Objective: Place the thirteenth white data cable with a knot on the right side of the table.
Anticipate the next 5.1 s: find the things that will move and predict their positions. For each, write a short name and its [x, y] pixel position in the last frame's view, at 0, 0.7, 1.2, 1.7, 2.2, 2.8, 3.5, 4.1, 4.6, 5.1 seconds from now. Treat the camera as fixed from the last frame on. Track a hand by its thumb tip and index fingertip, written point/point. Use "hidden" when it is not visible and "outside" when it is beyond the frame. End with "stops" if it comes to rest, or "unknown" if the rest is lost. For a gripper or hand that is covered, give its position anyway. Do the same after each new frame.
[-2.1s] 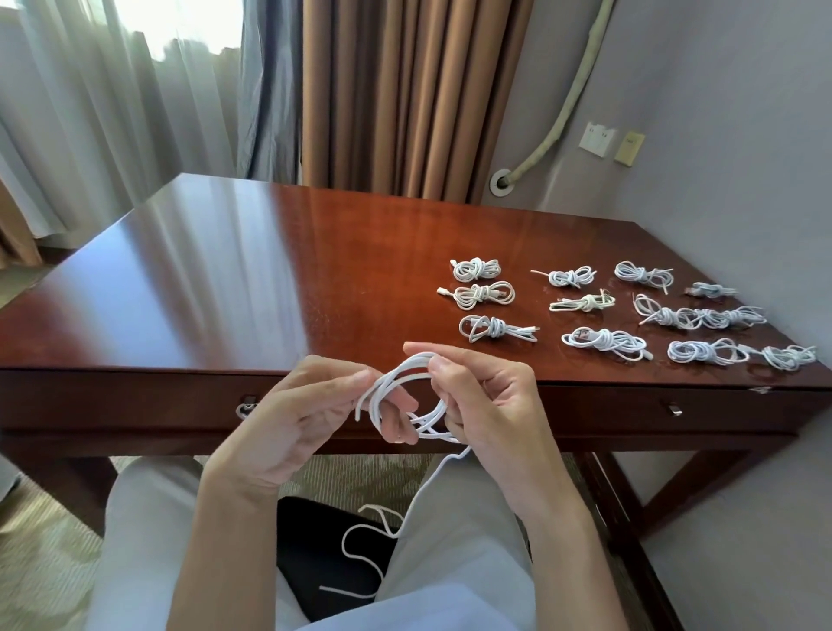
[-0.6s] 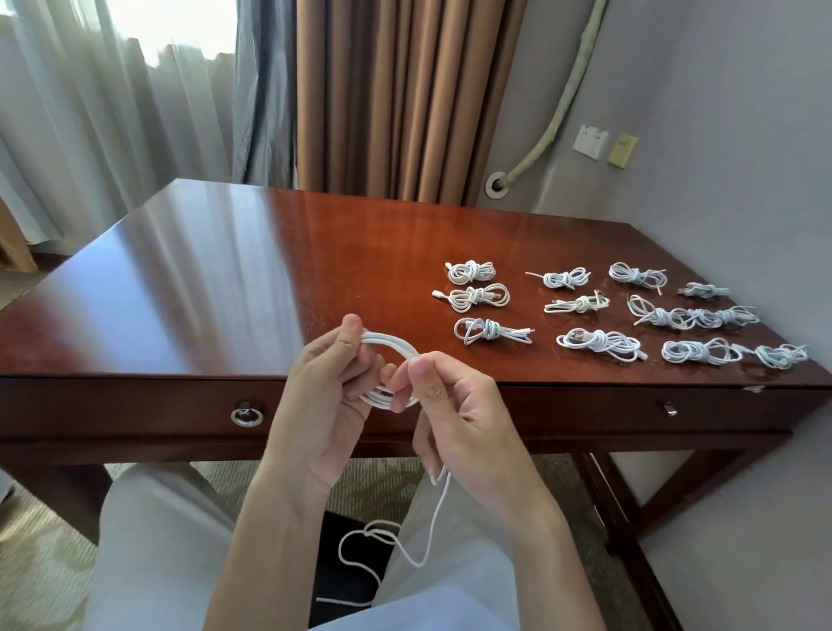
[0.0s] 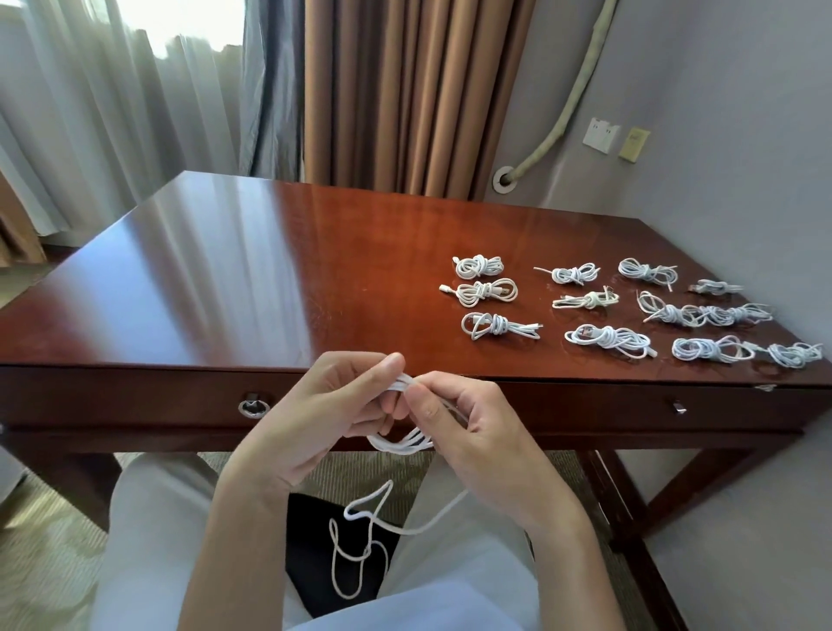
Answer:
white data cable: [402, 415] [369, 335] [407, 352] [397, 400] [397, 403] [390, 380] [382, 404] [382, 409] [370, 378] [376, 398]
left hand: [404, 353]/[399, 409] [311, 295]/[337, 328] [368, 309]/[382, 347] [397, 333]/[417, 392] [398, 349]/[399, 402] [377, 321]/[373, 372] [392, 340]/[377, 398] [380, 325]/[377, 410] [364, 321]/[335, 380] [388, 327]/[382, 398]
right hand: [410, 389]/[393, 415] [398, 367]/[385, 401] [425, 345]/[400, 385] [420, 364]/[403, 426] [426, 356]/[403, 410] [427, 353]/[396, 402] [400, 365]/[379, 404] [397, 370]/[416, 427] [397, 357]/[390, 410] [389, 367]/[395, 423]

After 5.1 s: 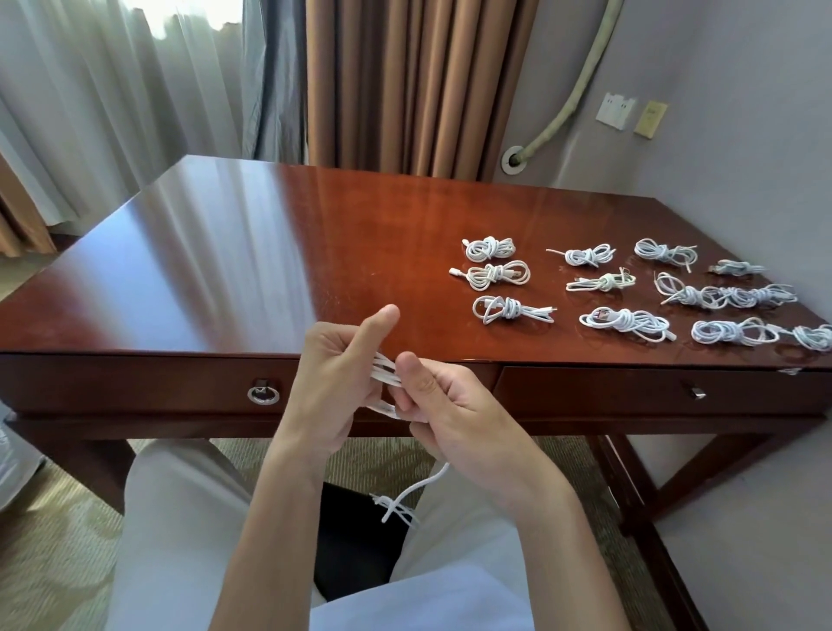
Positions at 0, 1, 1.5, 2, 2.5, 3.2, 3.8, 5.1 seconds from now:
white data cable: [387, 384] [370, 355] [370, 341] [398, 345] [395, 402] [398, 381] [409, 387] [400, 403]
left hand: [399, 310]/[394, 383] [356, 303]/[321, 353] [332, 307]/[319, 359] [367, 301]/[386, 348] [407, 346]/[378, 401] [395, 339]/[375, 385] [409, 350]/[377, 378] [385, 341]/[376, 397]
right hand: [400, 351]/[408, 409] [413, 345]/[381, 337] [376, 352]/[367, 378] [423, 341]/[415, 375] [404, 377]/[390, 340] [406, 350]/[428, 413] [448, 315]/[394, 399] [433, 307]/[460, 400]

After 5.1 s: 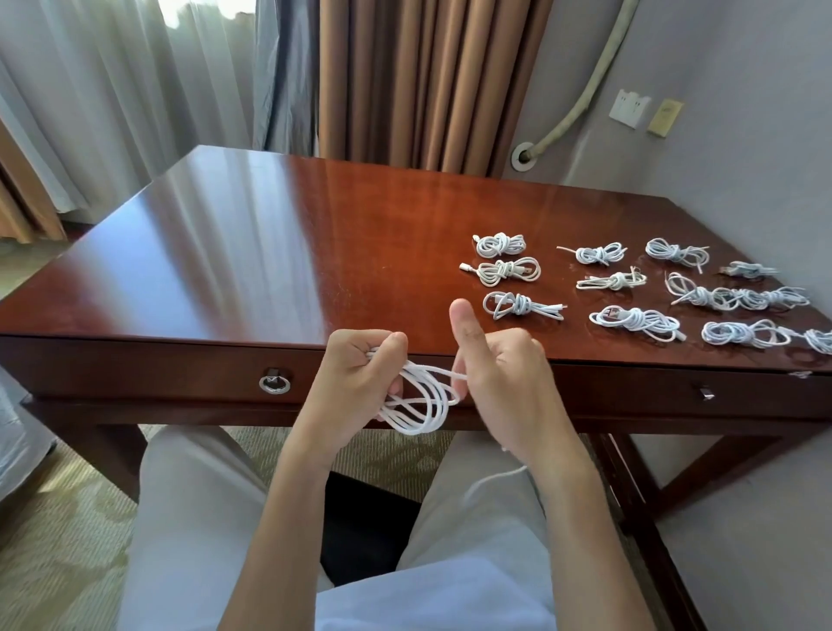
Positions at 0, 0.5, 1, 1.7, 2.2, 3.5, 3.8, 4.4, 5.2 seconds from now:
white data cable: [413, 394] [367, 328] [385, 387] [364, 354] [405, 403] [428, 413] [417, 378] [410, 387] [408, 376]
left hand: [399, 334]/[389, 388] [336, 313]/[353, 349] [391, 337]/[367, 385] [308, 319]/[347, 377] [401, 330]/[385, 398] [438, 350]/[388, 400] [396, 313]/[396, 389] [400, 327]/[376, 393] [383, 319]/[366, 386]
right hand: [451, 300]/[472, 393] [391, 354]/[372, 355] [383, 376]/[390, 381] [376, 387]/[369, 403] [387, 385]/[405, 386] [430, 386]/[432, 381] [419, 372]/[412, 375] [404, 365]/[408, 382] [406, 402]/[424, 436]

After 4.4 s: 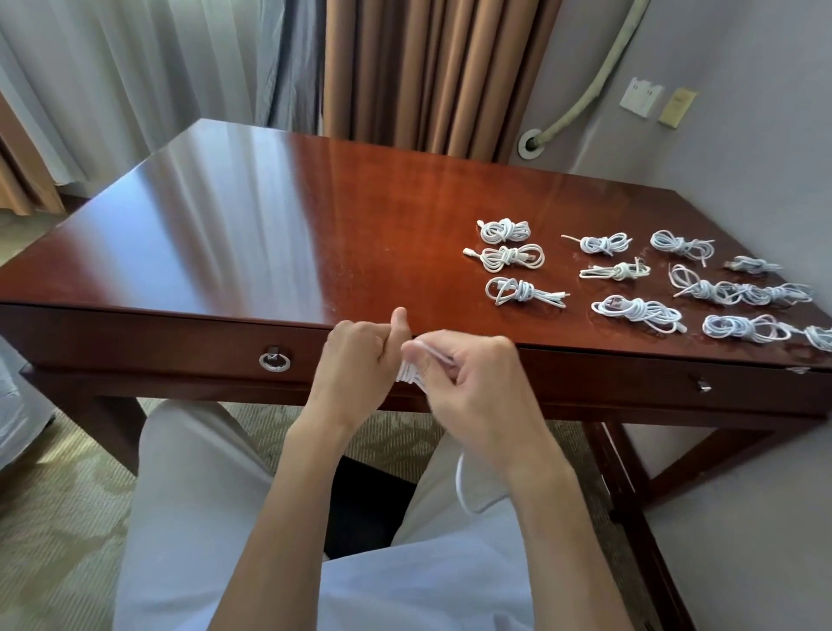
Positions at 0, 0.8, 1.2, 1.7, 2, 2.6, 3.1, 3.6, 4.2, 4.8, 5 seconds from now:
white data cable: [411, 368] [408, 358] [431, 396] [393, 346] [420, 387] [393, 332] [389, 348] [409, 380] [415, 370] [433, 346] [431, 359]
left hand: [402, 309]/[376, 373] [385, 300]/[366, 365] [436, 331]/[396, 383] [357, 292]/[353, 360] [420, 321]/[385, 379] [352, 285]/[387, 345] [348, 286]/[350, 364] [404, 307]/[386, 384] [409, 302]/[396, 363] [435, 337]/[439, 332] [428, 336]/[432, 331]
right hand: [406, 345]/[409, 363] [406, 383]/[422, 417] [433, 350]/[438, 359] [395, 374]/[408, 397] [411, 366]/[428, 375] [409, 345]/[388, 350] [400, 377]/[395, 392] [391, 368]/[407, 382] [406, 348]/[444, 327] [441, 337]/[456, 315] [432, 347]/[436, 324]

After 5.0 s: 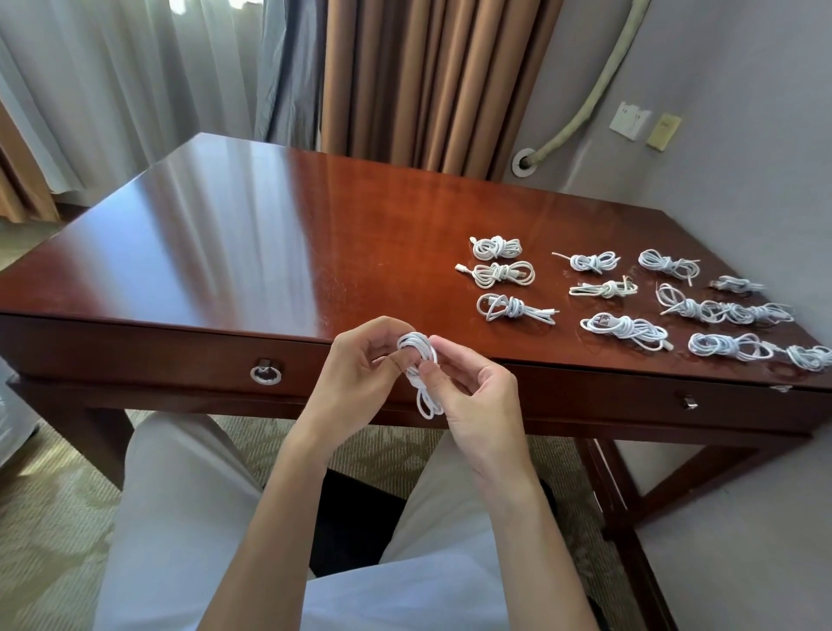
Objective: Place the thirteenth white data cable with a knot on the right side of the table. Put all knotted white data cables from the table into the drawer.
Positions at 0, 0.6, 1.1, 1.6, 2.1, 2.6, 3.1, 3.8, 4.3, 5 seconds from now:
white data cable: [421, 373] [412, 365] [417, 372] [447, 383] [444, 373] [458, 329] [441, 249] [427, 237] stops
left hand: [418, 351]/[422, 346] [412, 349]/[413, 344] [423, 337]/[416, 332] [446, 346]/[452, 345] [423, 330]/[430, 337] [424, 305]/[424, 301] [418, 248]/[418, 236] [393, 253]/[397, 246] [325, 323]/[324, 333] [282, 361]/[266, 383]
right hand: [423, 362]/[426, 339] [413, 349]/[403, 341] [423, 354]/[405, 339] [452, 345]/[425, 348] [442, 354]/[431, 353] [448, 340]/[449, 312] [439, 266]/[431, 247] [433, 255]/[425, 229] [341, 311]/[335, 309] [330, 336]/[303, 322]

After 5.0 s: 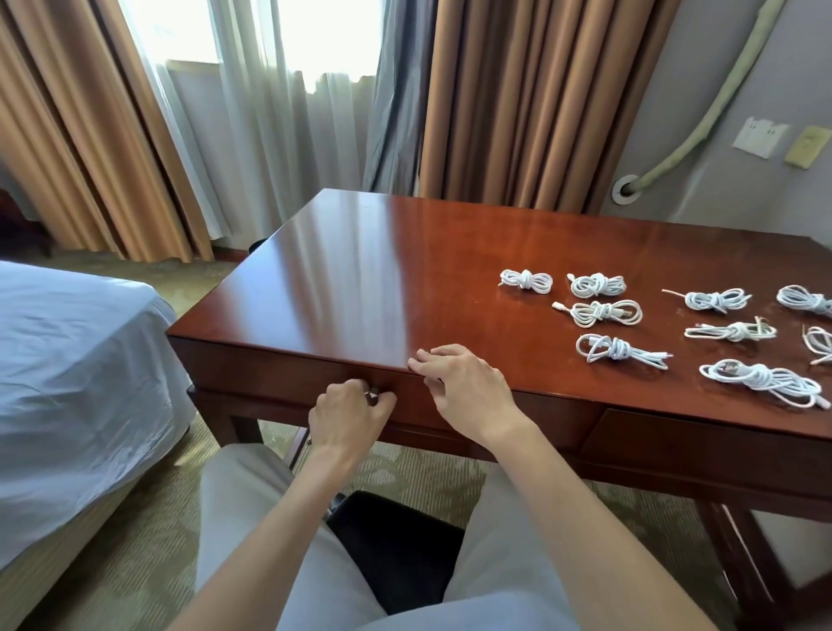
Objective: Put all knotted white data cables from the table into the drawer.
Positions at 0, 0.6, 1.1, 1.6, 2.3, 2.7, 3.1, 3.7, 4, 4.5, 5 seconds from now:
white data cable: [525, 281] [525, 281] [525, 281] [525, 281] [525, 281] [525, 281] [536, 282] [525, 303] [526, 360] [538, 525] [533, 529]
white data cable: [619, 349] [619, 349] [619, 349] [619, 349] [619, 349] [619, 349] [614, 349] [622, 361] [617, 357] [568, 375] [533, 404]
wooden drawer with ring pull: [372, 393] [365, 419] [356, 434] [338, 499] [334, 503] [349, 490] stops
left hand: [388, 390]/[373, 409] [379, 415]/[352, 439] [375, 408]/[370, 414] [350, 510]/[342, 513] [347, 531]/[341, 515] [485, 416]/[472, 416] [520, 307]/[523, 284] [526, 310]/[517, 302] [516, 358]/[522, 354] [536, 530]/[527, 510] [512, 489]/[503, 498]
right hand: [432, 370]/[407, 356] [439, 416]/[434, 402] [457, 427]/[451, 421] [448, 538]/[446, 525] [437, 537]/[447, 534] [517, 403]/[529, 410] [617, 357]/[603, 326] [602, 375]/[607, 361] [596, 363]/[607, 355] [545, 383]/[554, 375] [514, 414]/[519, 396]

